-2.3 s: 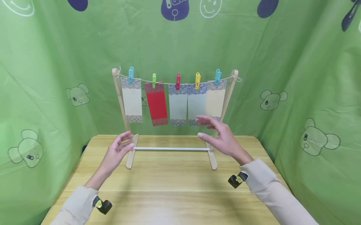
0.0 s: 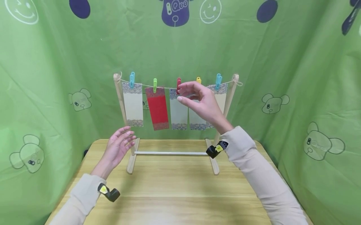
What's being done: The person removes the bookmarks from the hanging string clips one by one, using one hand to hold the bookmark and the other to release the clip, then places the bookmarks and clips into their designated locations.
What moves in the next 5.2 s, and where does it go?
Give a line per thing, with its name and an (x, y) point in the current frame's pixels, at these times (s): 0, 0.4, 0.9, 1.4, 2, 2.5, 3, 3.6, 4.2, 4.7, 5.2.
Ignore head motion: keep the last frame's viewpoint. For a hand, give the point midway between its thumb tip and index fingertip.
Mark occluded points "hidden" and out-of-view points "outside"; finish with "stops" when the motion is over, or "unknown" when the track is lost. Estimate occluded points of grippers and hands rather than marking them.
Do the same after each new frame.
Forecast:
right hand: (189, 93) (186, 91) (181, 88) (177, 84) (170, 82) (168, 80) (165, 80) (161, 80) (156, 78) (155, 77) (150, 75)

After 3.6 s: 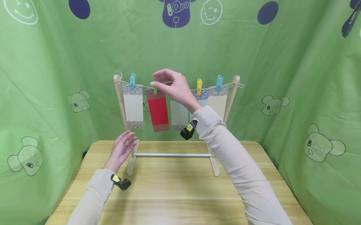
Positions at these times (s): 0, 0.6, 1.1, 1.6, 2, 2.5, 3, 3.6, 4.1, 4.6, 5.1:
right hand: (162, 81) (157, 79) (156, 78) (151, 76) (148, 76) (145, 76) stops

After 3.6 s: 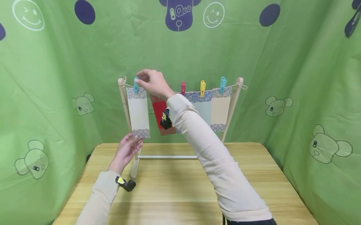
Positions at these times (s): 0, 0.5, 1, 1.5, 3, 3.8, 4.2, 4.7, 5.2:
light blue clothespin: (136, 85) (136, 86) (136, 85) (137, 84) (138, 82) (141, 80) (142, 81) (142, 81) (148, 82)
right hand: (146, 79) (145, 80) (147, 80) (147, 80) (148, 77) (152, 75) (152, 75) (152, 75) (159, 76)

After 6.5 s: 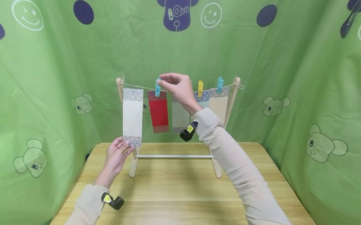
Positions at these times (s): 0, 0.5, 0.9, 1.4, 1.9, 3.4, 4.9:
cream bookmark with patterned ends: (133, 118) (130, 120) (128, 121) (128, 124) (128, 126) (117, 135) (110, 146)
light blue clothespin: (158, 88) (164, 90) (168, 93) (179, 99) (191, 108) (216, 129) (235, 152)
left hand: (137, 139) (134, 141) (133, 143) (131, 145) (132, 148) (120, 156) (115, 166)
right hand: (168, 81) (174, 83) (179, 87) (191, 93) (203, 102) (228, 124) (247, 147)

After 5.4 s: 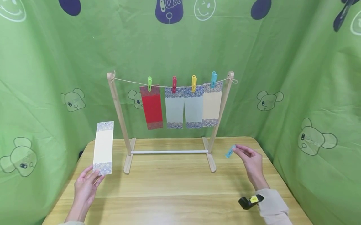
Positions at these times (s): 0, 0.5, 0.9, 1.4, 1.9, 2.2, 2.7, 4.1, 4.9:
cream bookmark with patterned ends: (104, 148) (104, 149) (102, 152) (101, 154) (102, 157) (103, 159) (104, 160) (106, 166) (105, 169)
light blue clothespin: (231, 152) (232, 154) (232, 156) (232, 158) (232, 161) (231, 164) (232, 167) (230, 173) (230, 177)
left hand: (108, 165) (107, 167) (105, 170) (103, 172) (105, 174) (105, 176) (106, 177) (107, 181) (106, 182)
right hand: (242, 146) (243, 149) (244, 150) (244, 153) (244, 155) (243, 157) (242, 160) (240, 167) (239, 170)

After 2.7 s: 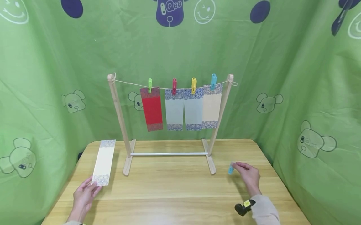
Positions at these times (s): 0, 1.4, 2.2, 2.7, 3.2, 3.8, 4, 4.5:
cream bookmark with patterned ends: (104, 162) (105, 168) stops
light blue clothespin: (231, 169) (229, 176) (229, 179) (230, 180) stops
left hand: (105, 179) (106, 183) (105, 184) (105, 184) (103, 186) stops
right hand: (242, 162) (239, 169) (239, 172) (238, 172) stops

